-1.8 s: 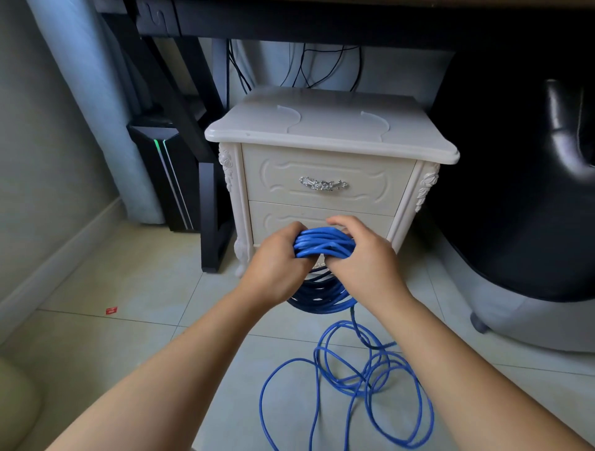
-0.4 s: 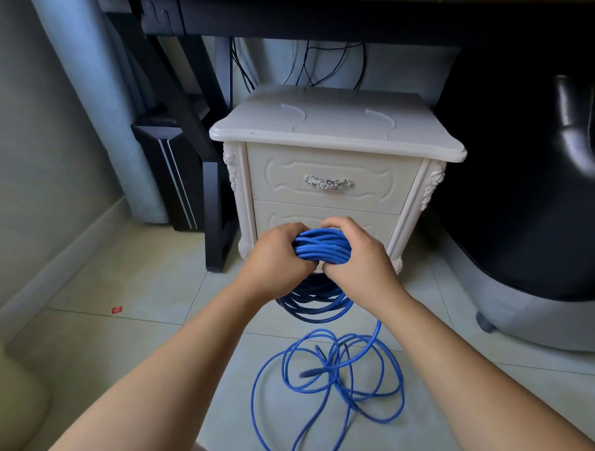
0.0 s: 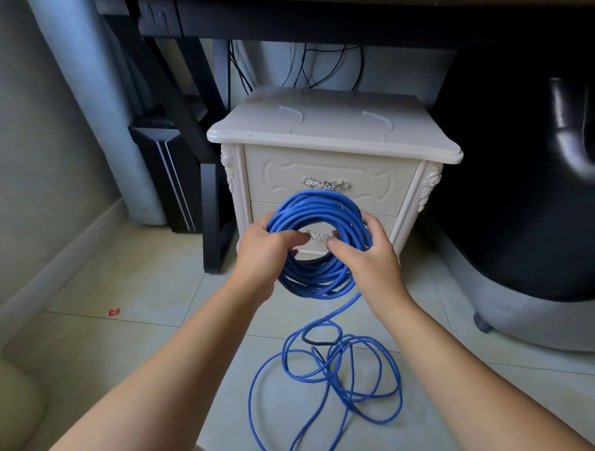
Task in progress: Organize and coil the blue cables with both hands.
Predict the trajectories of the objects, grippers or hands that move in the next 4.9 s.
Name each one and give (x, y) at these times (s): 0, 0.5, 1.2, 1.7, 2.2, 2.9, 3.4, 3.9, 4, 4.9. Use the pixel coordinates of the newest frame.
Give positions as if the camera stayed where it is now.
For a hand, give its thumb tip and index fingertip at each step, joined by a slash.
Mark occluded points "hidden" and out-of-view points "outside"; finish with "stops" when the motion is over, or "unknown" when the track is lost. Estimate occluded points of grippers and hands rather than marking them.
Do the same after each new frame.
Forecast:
blue cable coil: (318, 279) (325, 276) (327, 298) (324, 284) (322, 277) (323, 286) (318, 282) (323, 282) (326, 279) (319, 274)
left hand: (305, 240)/(302, 225) (316, 245)/(312, 245) (314, 264)/(317, 247) (304, 253)/(299, 239) (315, 248)/(311, 242) (321, 248)/(337, 211) (308, 235)/(306, 214) (315, 240)/(310, 236) (319, 241)/(311, 230) (300, 241)/(295, 226)
right hand: (329, 239)/(343, 212) (331, 254)/(337, 244) (336, 261)/(321, 235) (336, 238)/(343, 217) (328, 255)/(336, 237) (335, 255)/(335, 214) (325, 256)/(336, 245) (333, 258)/(338, 243) (341, 253)/(346, 236) (327, 251)/(333, 232)

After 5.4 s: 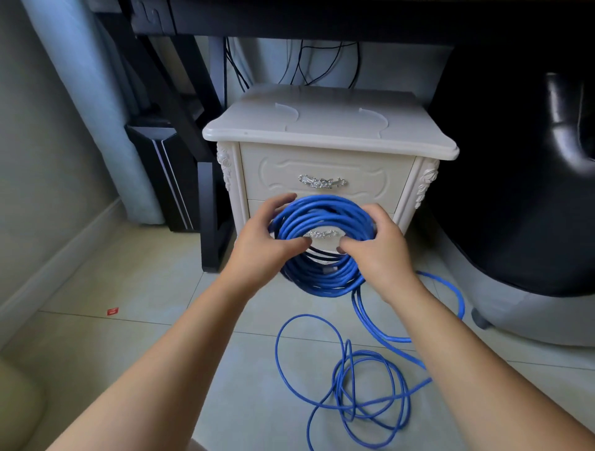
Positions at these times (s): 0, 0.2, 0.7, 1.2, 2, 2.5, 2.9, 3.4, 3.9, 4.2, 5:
blue cable coil: (322, 281) (316, 286) (316, 282) (313, 276) (318, 292) (314, 275) (316, 269) (319, 288) (316, 273) (320, 273) (324, 293)
left hand: (308, 241)/(299, 200) (310, 251)/(312, 207) (295, 235)/(304, 210) (291, 235)/(291, 219) (309, 248)/(312, 238) (297, 225)/(291, 224) (306, 231)/(300, 222) (317, 252)/(323, 204) (302, 217)/(289, 188) (311, 228)/(299, 208) (309, 246)/(310, 228)
right hand: (341, 244)/(344, 222) (329, 252)/(328, 231) (328, 235)/(357, 223) (323, 245)/(331, 225) (320, 258)/(313, 222) (319, 247)/(333, 228) (330, 247)/(337, 235) (328, 253)/(329, 227) (321, 254)/(332, 235) (331, 254)/(341, 233) (329, 241)/(332, 220)

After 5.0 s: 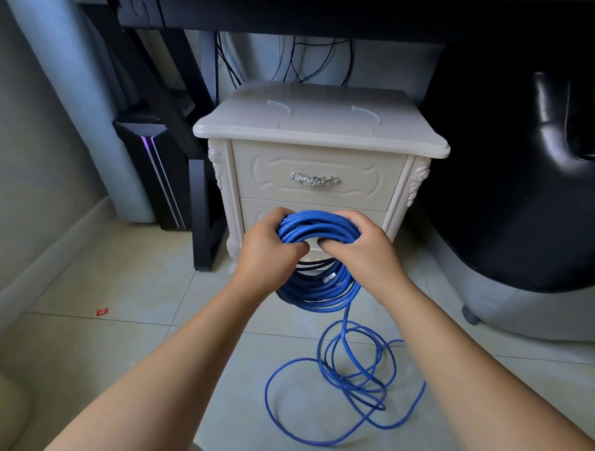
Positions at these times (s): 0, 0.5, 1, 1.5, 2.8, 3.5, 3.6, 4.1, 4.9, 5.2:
blue cable coil: (316, 291) (309, 265) (315, 278) (312, 278) (324, 282) (317, 272) (312, 270) (319, 265) (316, 294) (312, 278)
left hand: (301, 244)/(302, 226) (296, 230)/(290, 218) (304, 248)/(308, 203) (306, 239)/(301, 231) (321, 256)/(316, 203) (301, 234)/(296, 216) (295, 232)/(288, 218) (309, 232)/(302, 230) (303, 251)/(306, 231) (291, 240)/(287, 230)
right hand: (321, 240)/(324, 218) (318, 240)/(329, 229) (332, 247)/(326, 219) (320, 241)/(329, 206) (336, 247)/(329, 211) (329, 226)/(343, 203) (327, 226)/(341, 205) (327, 242)/(340, 223) (328, 246)/(320, 213) (323, 238)/(329, 217)

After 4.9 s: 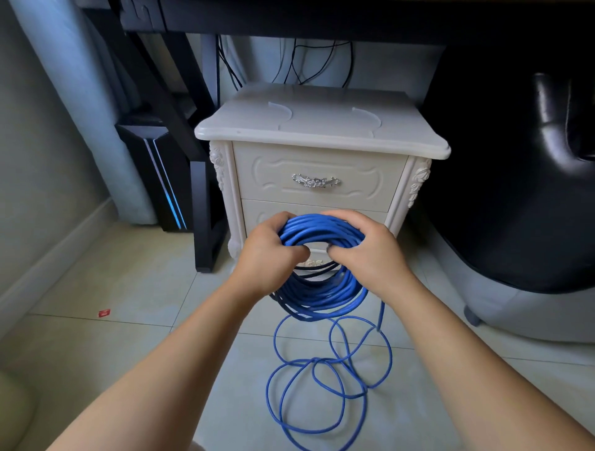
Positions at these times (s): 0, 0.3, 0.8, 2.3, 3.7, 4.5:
blue cable coil: (317, 295) (313, 279) (316, 268) (310, 272) (320, 282) (320, 272)
left hand: (304, 252)/(307, 232) (292, 241)/(288, 231) (303, 242)/(302, 236) (289, 240)/(283, 228) (309, 243)/(301, 218) (306, 234)/(296, 208)
right hand: (329, 247)/(320, 214) (324, 239)/(330, 218) (324, 242)/(334, 229) (311, 246)/(325, 232) (330, 241)/(333, 215) (341, 247)/(338, 205)

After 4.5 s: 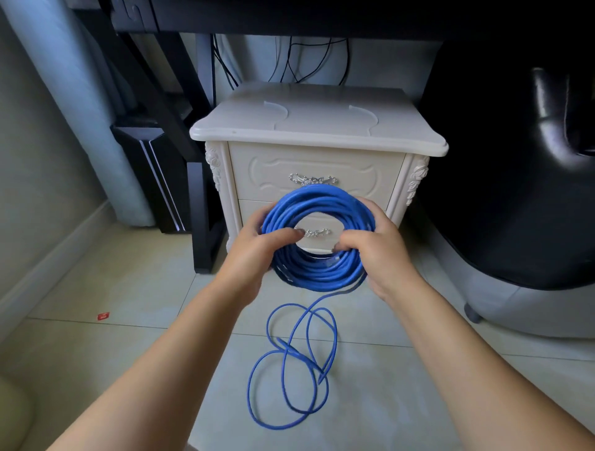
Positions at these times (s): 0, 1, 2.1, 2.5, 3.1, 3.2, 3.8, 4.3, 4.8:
blue cable coil: (317, 272) (308, 267) (315, 285) (315, 272) (327, 273) (326, 284) (319, 280) (310, 266) (318, 284)
left hand: (302, 235)/(293, 209) (290, 241)/(283, 231) (302, 254)/(308, 229) (296, 242)/(294, 224) (313, 254)/(307, 201) (316, 264)/(317, 203) (304, 243)/(303, 213) (296, 230)/(290, 216) (308, 255)/(303, 201)
right hand: (338, 248)/(334, 205) (312, 247)/(323, 229) (318, 249)/(321, 217) (322, 242)/(335, 220) (338, 246)/(334, 212) (331, 254)/(318, 219) (324, 242)/(329, 211) (321, 243)/(329, 222) (332, 252)/(322, 225)

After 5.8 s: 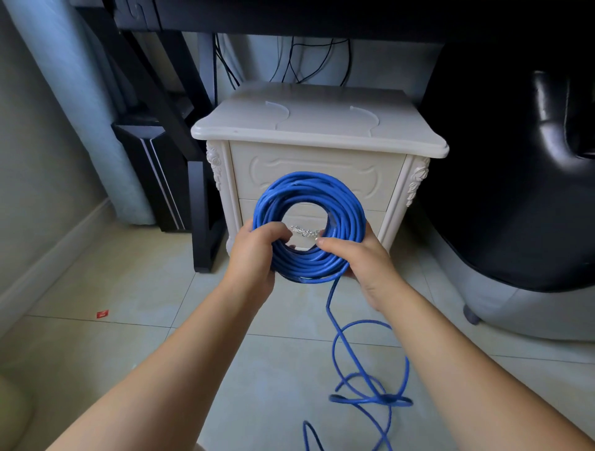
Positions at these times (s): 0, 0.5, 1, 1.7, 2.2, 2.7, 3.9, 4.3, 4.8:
blue cable coil: (310, 266) (322, 270) (313, 285) (314, 281) (311, 274) (321, 276) (317, 277) (352, 247) (355, 261)
left hand: (289, 238)/(283, 225) (307, 240)/(299, 212) (307, 263)/(315, 233) (301, 250)/(306, 221) (295, 240)/(289, 221) (313, 261)/(308, 197) (303, 241)/(298, 223) (343, 292)/(331, 284) (287, 222)/(263, 240)
right hand: (316, 243)/(325, 223) (337, 242)/(346, 221) (322, 261)/(314, 217) (323, 250)/(330, 222) (317, 248)/(327, 231) (331, 248)/(334, 225) (330, 247)/(333, 231) (362, 226)/(366, 214) (381, 242)/(388, 226)

